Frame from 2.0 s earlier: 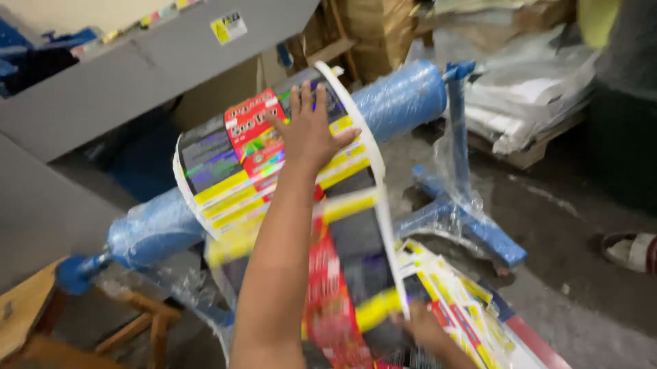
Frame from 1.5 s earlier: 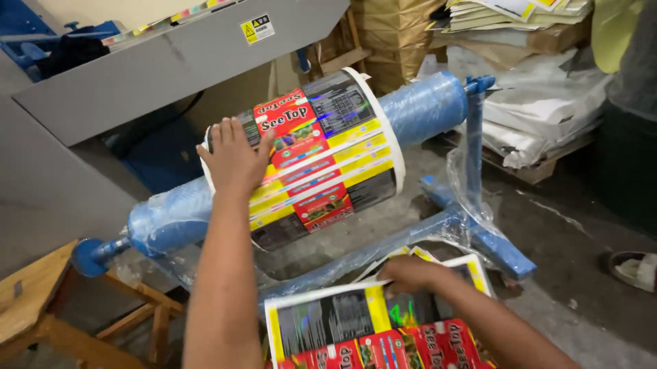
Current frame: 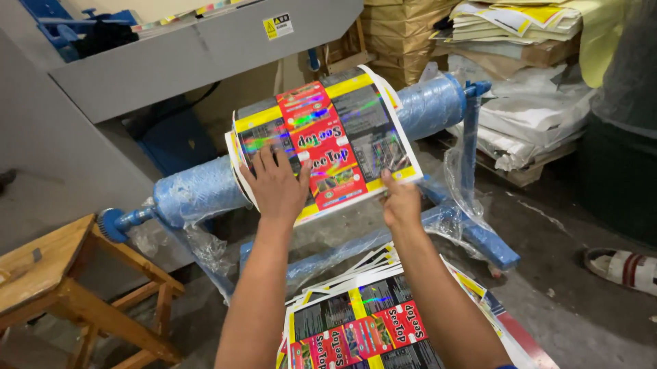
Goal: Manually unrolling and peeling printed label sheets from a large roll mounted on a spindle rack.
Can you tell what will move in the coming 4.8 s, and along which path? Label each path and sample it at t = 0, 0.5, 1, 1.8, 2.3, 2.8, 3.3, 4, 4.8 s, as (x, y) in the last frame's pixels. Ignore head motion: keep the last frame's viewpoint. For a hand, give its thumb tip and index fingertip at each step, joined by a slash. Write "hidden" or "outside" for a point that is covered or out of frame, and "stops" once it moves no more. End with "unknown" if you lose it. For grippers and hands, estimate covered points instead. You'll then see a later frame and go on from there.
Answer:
printed SeeTop label sheet: (306, 108) (332, 180) (346, 225) (362, 253) (365, 250) (366, 307) (360, 317) (388, 307) (388, 307)
printed SeeTop label sheet: hidden hidden hidden hidden hidden hidden hidden (308, 95) (341, 204)
left hand: (308, 166)/(273, 147) (299, 118)/(275, 101) (305, 114)/(276, 99) (357, 115)/(321, 99) (395, 113)/(351, 80) (381, 108)/(340, 78) (296, 117)/(259, 103) (314, 159)/(275, 138) (292, 107)/(267, 96)
right hand: (384, 174)/(388, 167) (410, 267)/(408, 265) (402, 223)/(393, 217) (433, 264)/(424, 259) (427, 261)/(419, 260) (436, 309)/(433, 309) (362, 268)/(361, 257) (403, 150)/(397, 150) (446, 287)/(437, 280)

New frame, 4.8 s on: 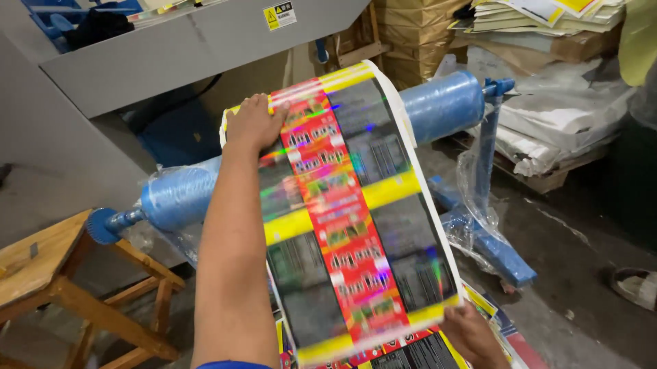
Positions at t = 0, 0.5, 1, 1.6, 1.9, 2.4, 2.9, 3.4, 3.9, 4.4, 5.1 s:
roll of printed labels on blue spindle: (313, 133) (310, 133) (315, 125) (319, 133) (317, 150) (321, 141) (318, 143) (311, 143) stops
printed SeeTop label sheet: (339, 210) (350, 252) (374, 285) (358, 262) (338, 322) (381, 327) (368, 338) (374, 344) stops
left hand: (288, 106)/(261, 93) (300, 112)/(264, 98) (317, 115)/(275, 90) (400, 123)/(355, 79) (400, 128)/(357, 84) (298, 121)/(261, 97) (301, 131)/(262, 108) (308, 159)/(265, 131) (313, 179)/(270, 151) (318, 184)/(273, 156) (318, 188)/(274, 160)
right hand: (448, 305)/(439, 297) (412, 248)/(403, 244) (466, 265)/(453, 250) (420, 262)/(412, 258) (403, 314)/(404, 306) (381, 292)/(375, 288) (367, 272)/(358, 258) (402, 176)/(393, 163) (395, 184)/(391, 179) (406, 177)/(401, 174) (414, 178)/(413, 170)

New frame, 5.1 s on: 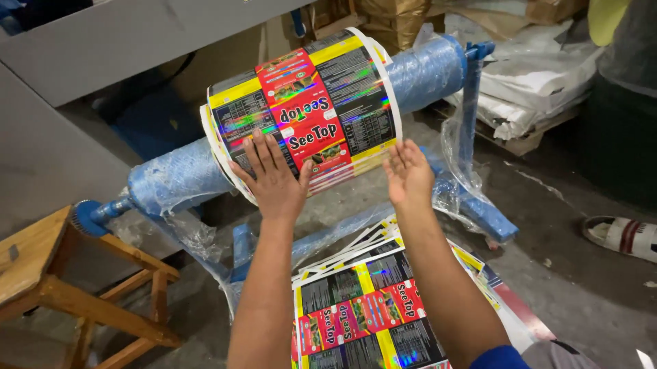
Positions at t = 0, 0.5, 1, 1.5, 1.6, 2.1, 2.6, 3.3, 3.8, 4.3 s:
printed SeeTop label sheet: (284, 68) (288, 72) (284, 70) (283, 71) (284, 70) (288, 66) (285, 69) (291, 54) stops
left hand: (312, 163)/(266, 136) (310, 164)/(265, 137) (310, 165)/(264, 138) (311, 168)/(266, 141) (310, 166)/(265, 140) (311, 162)/(265, 134) (311, 165)/(266, 139) (312, 162)/(265, 104) stops
right hand: (406, 148)/(404, 140) (409, 142)/(406, 138) (413, 154)/(407, 153) (411, 138)/(409, 134) (410, 150)/(411, 145) (407, 143)/(407, 132) (388, 155)/(390, 150) (391, 137)/(411, 107) (402, 123)/(408, 104) (392, 132)/(394, 128)

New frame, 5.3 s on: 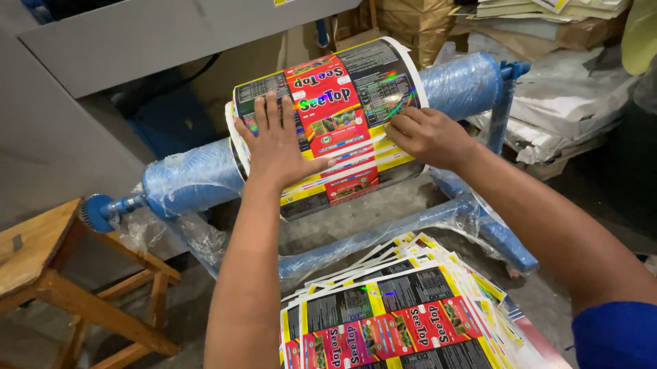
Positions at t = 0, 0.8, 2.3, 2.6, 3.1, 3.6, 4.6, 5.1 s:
roll of printed labels on blue spindle: (328, 128) (326, 130) (314, 126) (313, 131) (317, 121) (314, 136) (327, 129) (323, 131)
printed SeeTop label sheet: (311, 67) (312, 65) (365, 247) (346, 224) (378, 259) (365, 270) (391, 335) (388, 345)
left hand: (333, 163)/(281, 97) (325, 173)/(286, 99) (317, 102)/(278, 76) (314, 101)/(276, 75) (316, 98)/(282, 73) (378, 102)/(331, 65) (350, 84)/(320, 61) (316, 102)/(276, 79)
right hand: (402, 142)/(391, 128) (427, 115)/(402, 125) (481, 265)/(461, 257) (412, 254)/(409, 251) (548, 301)/(529, 291) (480, 323)/(466, 310) (445, 289)/(437, 278) (397, 210)/(395, 200)

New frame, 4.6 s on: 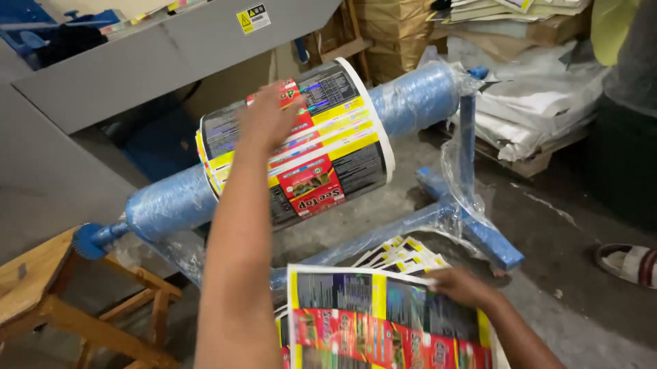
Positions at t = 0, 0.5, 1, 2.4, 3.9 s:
printed SeeTop label sheet: hidden hidden (255, 97) (333, 225) (342, 256)
left hand: (311, 101)/(285, 81) (280, 120)/(244, 102) (295, 153)/(252, 127) (274, 110)/(250, 94) (381, 122)/(338, 80)
right hand: (430, 289)/(423, 277) (373, 214)/(371, 204) (391, 161)/(383, 147) (414, 246)/(401, 235) (417, 281)/(412, 283)

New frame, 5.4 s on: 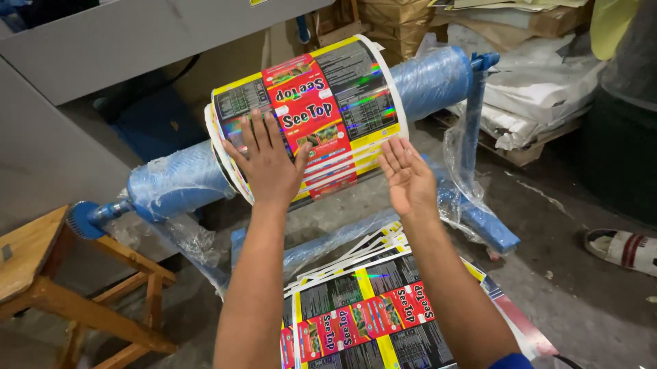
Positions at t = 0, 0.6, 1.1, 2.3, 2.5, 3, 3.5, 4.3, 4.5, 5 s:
roll of printed labels on blue spindle: (306, 123) (297, 118) (303, 121) (300, 118) (300, 115) (304, 106) (303, 124) (304, 120) (308, 123) (299, 118)
printed SeeTop label sheet: (287, 68) (285, 74) (324, 182) (355, 251) (355, 238) (347, 264) (378, 319) (364, 305) stops
printed SeeTop label sheet: hidden hidden hidden hidden hidden hidden hidden (287, 66) (292, 71) (307, 127)
left hand: (307, 146)/(264, 115) (301, 159)/(265, 134) (275, 98)/(248, 76) (329, 91)/(290, 65) (385, 89)/(342, 51) (386, 97)/(344, 55) (277, 102)/(239, 83) (286, 143)/(252, 117) (292, 163)/(260, 137) (278, 125)/(249, 100)
right hand: (408, 153)/(401, 138) (392, 164)/(388, 167) (434, 275)/(424, 277) (440, 251)/(431, 249) (427, 248)/(419, 249) (416, 276)/(414, 282) (393, 263)/(393, 256) (395, 138)/(383, 125) (387, 133)/(385, 130) (401, 213)/(401, 206)

